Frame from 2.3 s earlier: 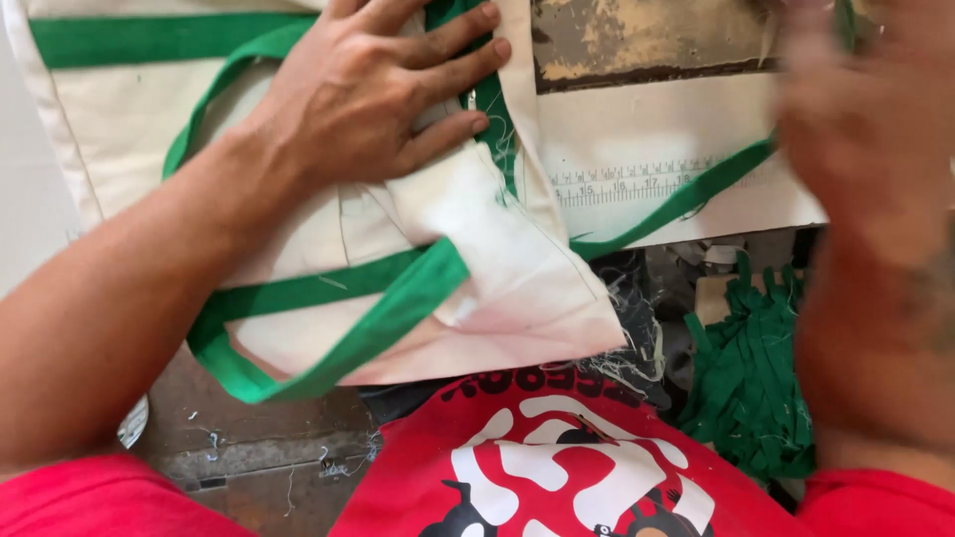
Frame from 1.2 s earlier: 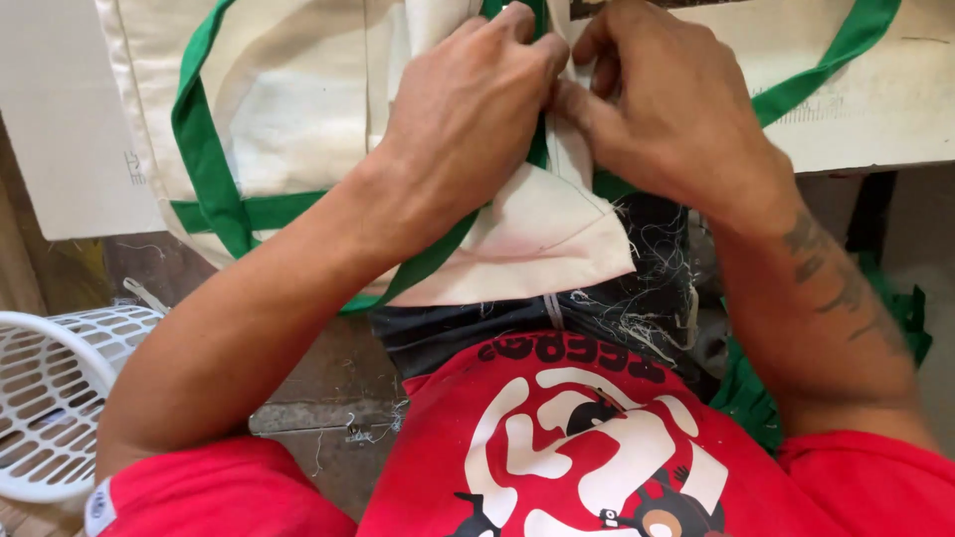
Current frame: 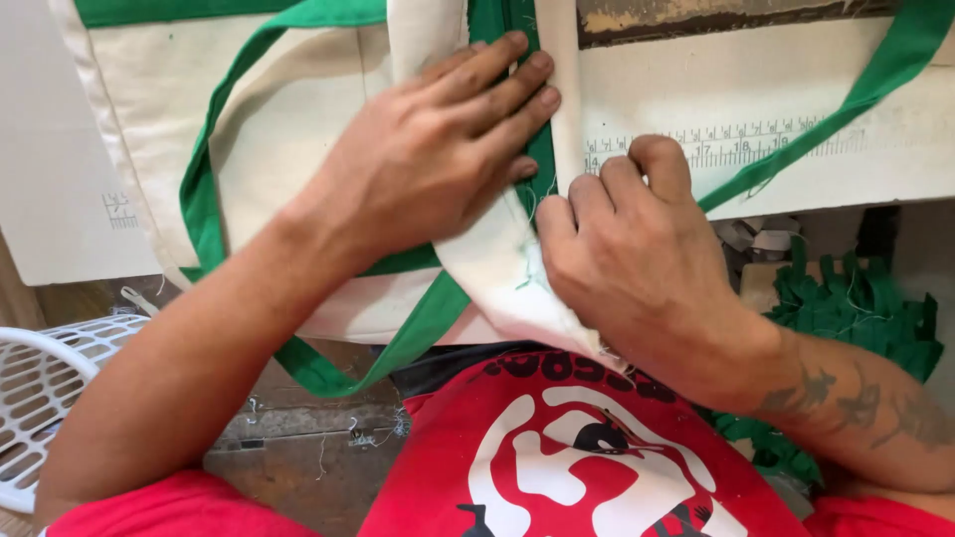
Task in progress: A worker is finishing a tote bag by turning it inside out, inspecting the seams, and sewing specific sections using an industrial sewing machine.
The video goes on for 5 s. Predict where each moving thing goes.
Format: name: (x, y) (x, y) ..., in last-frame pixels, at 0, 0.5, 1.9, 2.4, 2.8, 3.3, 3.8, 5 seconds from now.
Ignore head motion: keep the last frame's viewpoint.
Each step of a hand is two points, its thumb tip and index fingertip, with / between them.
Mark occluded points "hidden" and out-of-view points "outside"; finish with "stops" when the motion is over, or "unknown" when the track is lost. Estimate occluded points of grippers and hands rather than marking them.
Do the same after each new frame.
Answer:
cream tote bag with green handles: (343, 127) (393, 148) (355, 141) (356, 95) (343, 59) (344, 99) (360, 104) (367, 108)
left hand: (536, 155)/(556, 91) (536, 159)/(556, 104) (530, 166)/(552, 84) (505, 77)/outside (518, 238)/(535, 175) (607, 242)/(575, 187) (518, 220)/(553, 145) (531, 223)/(565, 160)
right hand: (584, 190)/(584, 233) (589, 298)/(595, 343) (570, 172)/(554, 69) (565, 97)/outside (551, 68)/outside (565, 246)/(604, 206) (562, 217)/(577, 229) (633, 162)/(634, 110)

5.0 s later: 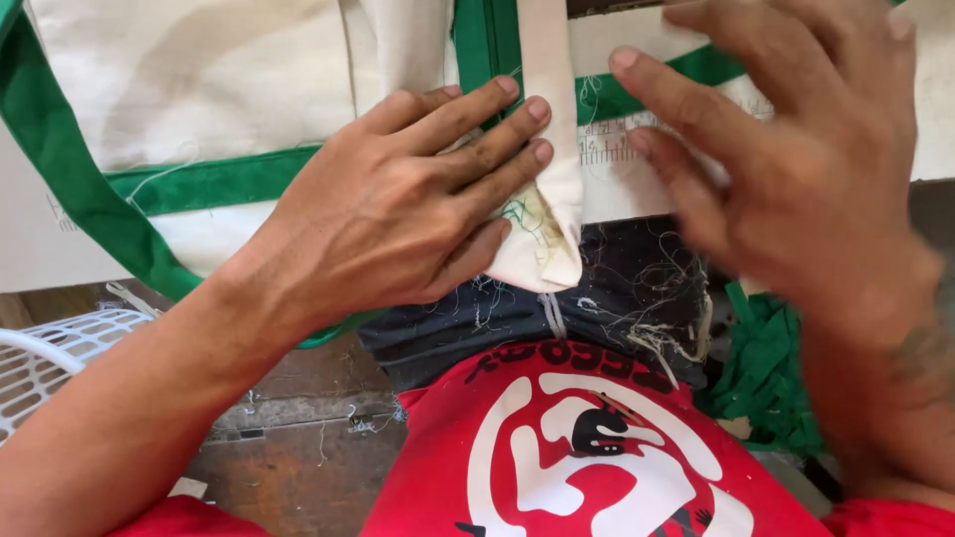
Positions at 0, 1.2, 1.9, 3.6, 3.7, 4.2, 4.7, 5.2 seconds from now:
cream tote bag with green handles: (313, 90) (296, 99) outside outside outside outside outside (194, 5)
left hand: (509, 216)/(546, 144) (525, 179)/(550, 106) (484, 56)/outside (481, 112)/(445, 109) (510, 137)/(501, 150) (535, 143)/outside unknown
right hand: (622, 144)/(623, 84) (555, 182)/(543, 101) (548, 59)/outside outside outside (534, 43)/(536, 19) (555, 20)/outside (507, 227)/(545, 205)

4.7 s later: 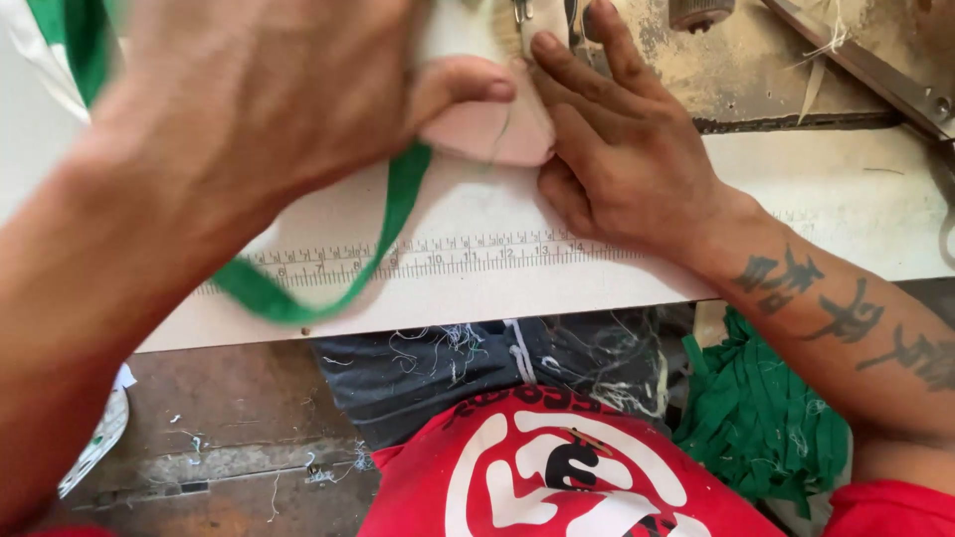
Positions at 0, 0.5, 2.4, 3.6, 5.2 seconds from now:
cream tote bag with green handles: (433, 67) (253, 130) (301, 188) (309, 174) hidden
right hand: (555, 141)/(524, 94) (516, 322)/(548, 302) (681, 157)/(695, 137) (528, 236)/(531, 160) unknown

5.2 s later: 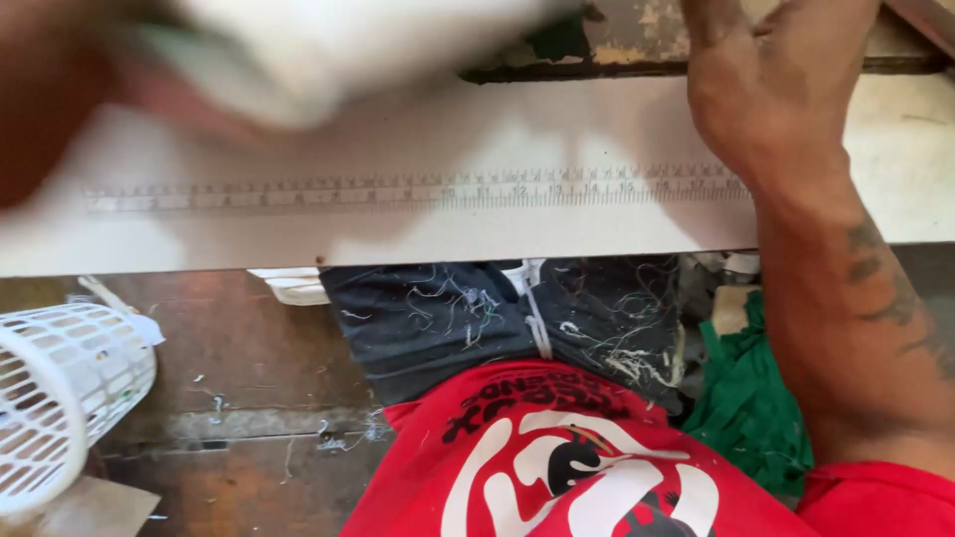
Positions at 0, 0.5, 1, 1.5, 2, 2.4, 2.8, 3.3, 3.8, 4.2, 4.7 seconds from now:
cream tote bag with green handles: hidden (256, 52) (351, 226) (383, 245) (372, 245) (368, 237) (362, 219) (354, 206) (355, 223) (350, 214) (348, 216)

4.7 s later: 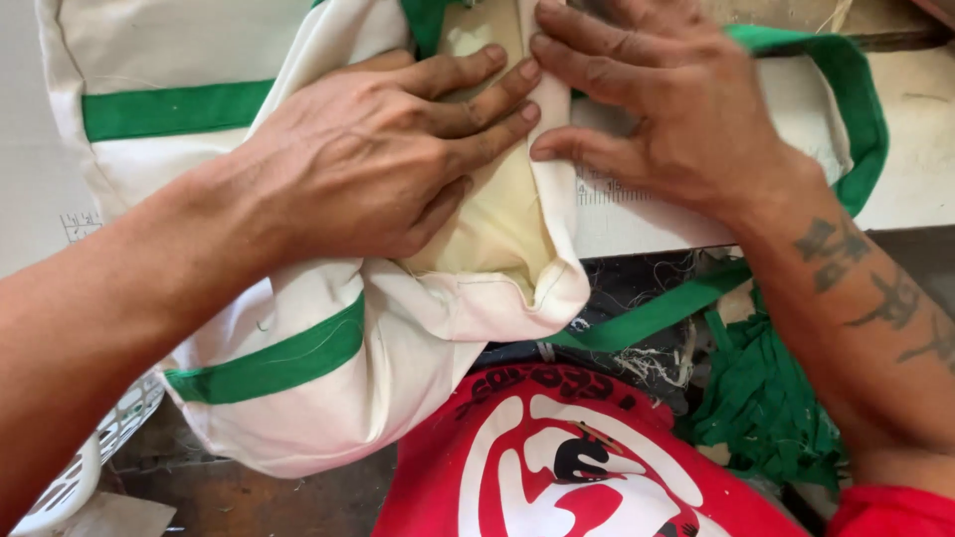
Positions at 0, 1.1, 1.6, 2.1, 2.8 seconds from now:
cream tote bag with green handles: (321, 224) (306, 200) (318, 171) (316, 178) (329, 158)
left hand: (474, 180)/(542, 108) (450, 138)/(518, 16) outside (358, 166)/(377, 162) outside/(92, 35)
right hand: (539, 143)/(545, 44) (518, 101)/outside (716, 384)/(692, 429) (485, 85)/(544, 58) (738, 184)/(723, 149)

